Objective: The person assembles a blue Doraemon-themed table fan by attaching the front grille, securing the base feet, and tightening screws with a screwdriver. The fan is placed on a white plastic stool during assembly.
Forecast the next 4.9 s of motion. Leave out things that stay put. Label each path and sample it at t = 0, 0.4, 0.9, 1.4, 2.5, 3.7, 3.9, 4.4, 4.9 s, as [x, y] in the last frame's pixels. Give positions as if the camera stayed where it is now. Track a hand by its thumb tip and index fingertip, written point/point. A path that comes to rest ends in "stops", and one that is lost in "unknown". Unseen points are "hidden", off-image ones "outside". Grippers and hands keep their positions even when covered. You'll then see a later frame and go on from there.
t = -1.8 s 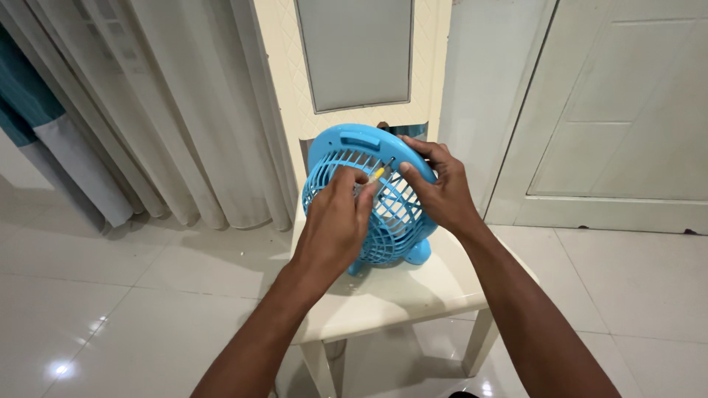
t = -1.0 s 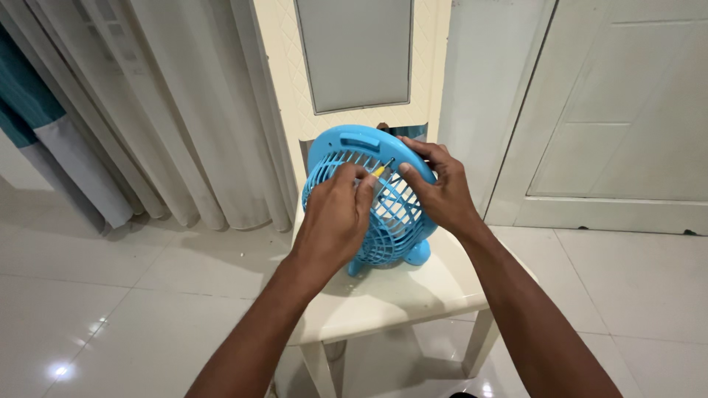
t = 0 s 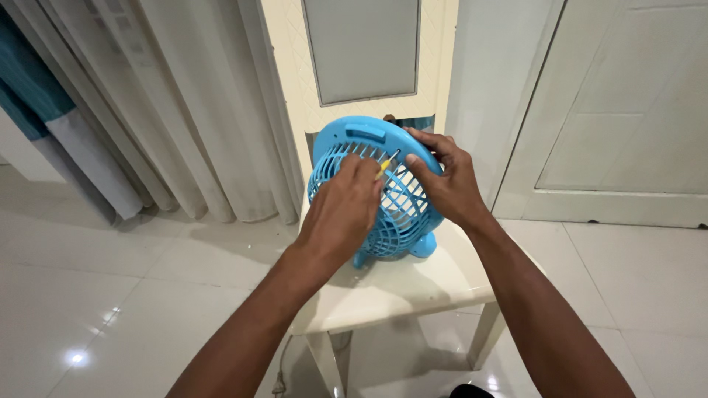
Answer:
left hand: [380, 182]/[375, 179] [376, 167]/[374, 170] [380, 172]/[379, 166] [378, 176]/[377, 166] [386, 167]/[382, 164] [380, 173]/[377, 171] [373, 187]/[379, 169] [380, 176]/[377, 168] [371, 184]/[378, 172]

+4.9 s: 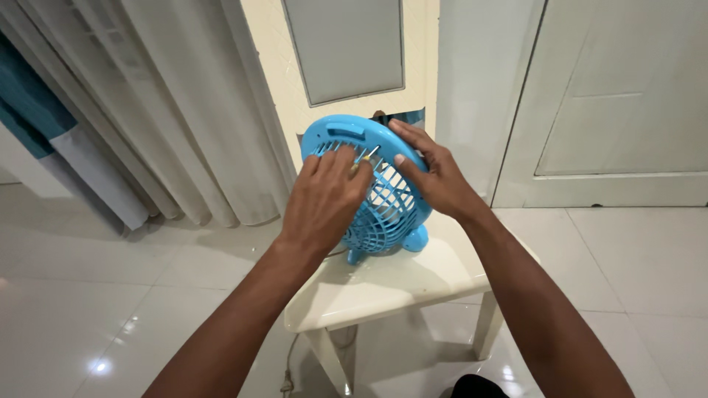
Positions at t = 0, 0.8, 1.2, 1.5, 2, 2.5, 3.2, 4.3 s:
small yellow screwdriver: [365, 159] [329, 229] [338, 238] [340, 238] hidden hidden hidden hidden
tiny metal screw: hidden [453, 209] hidden hidden hidden [426, 252] [423, 254] hidden
left hand: [354, 181]/[360, 169] [331, 239]/[324, 223] [338, 248]/[332, 235] [340, 248]/[334, 235] [385, 289]/[396, 256] [399, 282]/[413, 253] [397, 285]/[416, 254] [414, 232]/[412, 200]
right hand: [394, 157]/[391, 123] [468, 211]/[460, 202] [457, 208]/[456, 208] [455, 200]/[457, 198] [447, 230]/[442, 229] [435, 251]/[434, 249] [431, 254]/[434, 250] [424, 212]/[422, 186]

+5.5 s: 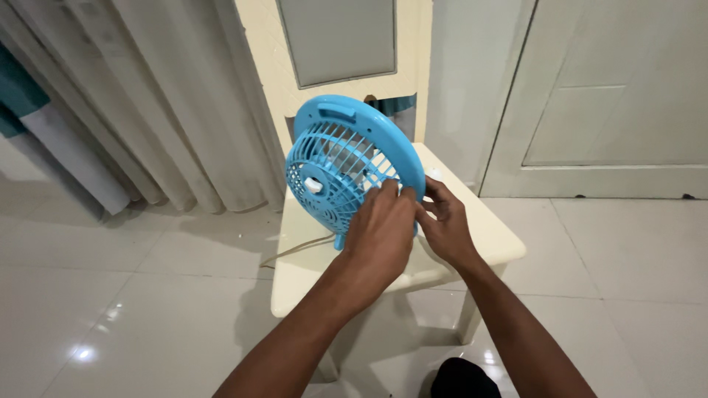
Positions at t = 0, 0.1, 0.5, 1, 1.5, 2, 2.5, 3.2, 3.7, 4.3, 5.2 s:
left hand: [402, 224]/[407, 200] [400, 211]/[403, 199] [400, 212]/[384, 199] [388, 212]/[379, 206] [390, 220]/[379, 208] [392, 228]/[382, 215] [394, 229]/[388, 210] [394, 221]/[383, 218] [392, 214]/[383, 214] [387, 223]/[387, 214] [387, 215]/[379, 213]

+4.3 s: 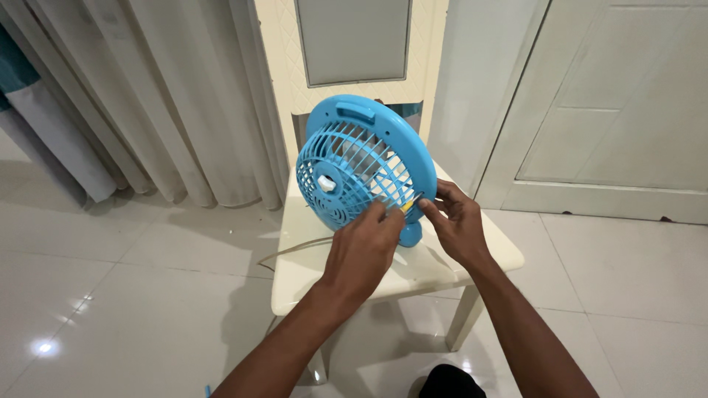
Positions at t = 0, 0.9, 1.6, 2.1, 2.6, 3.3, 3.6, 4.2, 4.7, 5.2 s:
small yellow screwdriver: [406, 207] [405, 208] [405, 205] [404, 204] [404, 208] [406, 206] [409, 206] [408, 207] [406, 208] [384, 241]
left hand: [399, 227]/[399, 217] [398, 219]/[390, 216] [397, 227]/[395, 216] [402, 223]/[395, 217] [405, 218]/[396, 218] [404, 215]/[402, 207] [401, 232]/[404, 221] [400, 231]/[404, 222] [394, 237]/[399, 225] [380, 258]/[393, 226]
right hand: [422, 204]/[423, 182] [421, 202]/[421, 183] [421, 201]/[421, 183] [421, 202]/[420, 183] [426, 204]/[425, 186] [425, 203]/[422, 184] [425, 203]/[423, 186] [428, 202]/[424, 184] [437, 210]/[438, 204] [442, 202]/[441, 199]

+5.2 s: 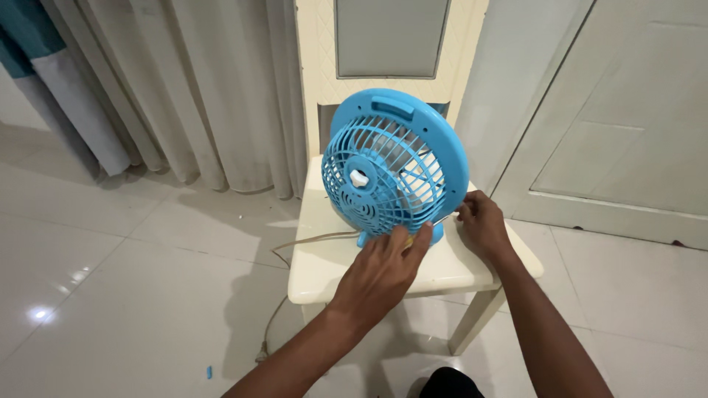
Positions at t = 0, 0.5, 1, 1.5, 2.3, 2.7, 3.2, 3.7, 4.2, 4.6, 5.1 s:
left hand: [405, 255]/[421, 224] [413, 266]/[438, 234] [418, 270]/[440, 239] [409, 270]/[437, 234] [403, 230]/[412, 187] [336, 146]/[345, 114] [338, 132]/[344, 112] [345, 126]/[350, 110] [348, 127]/[346, 113] [345, 133]/[345, 99] [352, 130]/[334, 124]
right hand: [462, 206]/[460, 202] [467, 234]/[459, 230] [452, 242]/[454, 236] [449, 236]/[454, 230] [436, 188]/[437, 175] [403, 118]/[415, 94] [413, 113]/[416, 96] [409, 115]/[413, 98] [405, 118]/[410, 99] [407, 117]/[411, 97] [376, 111]/[396, 87]

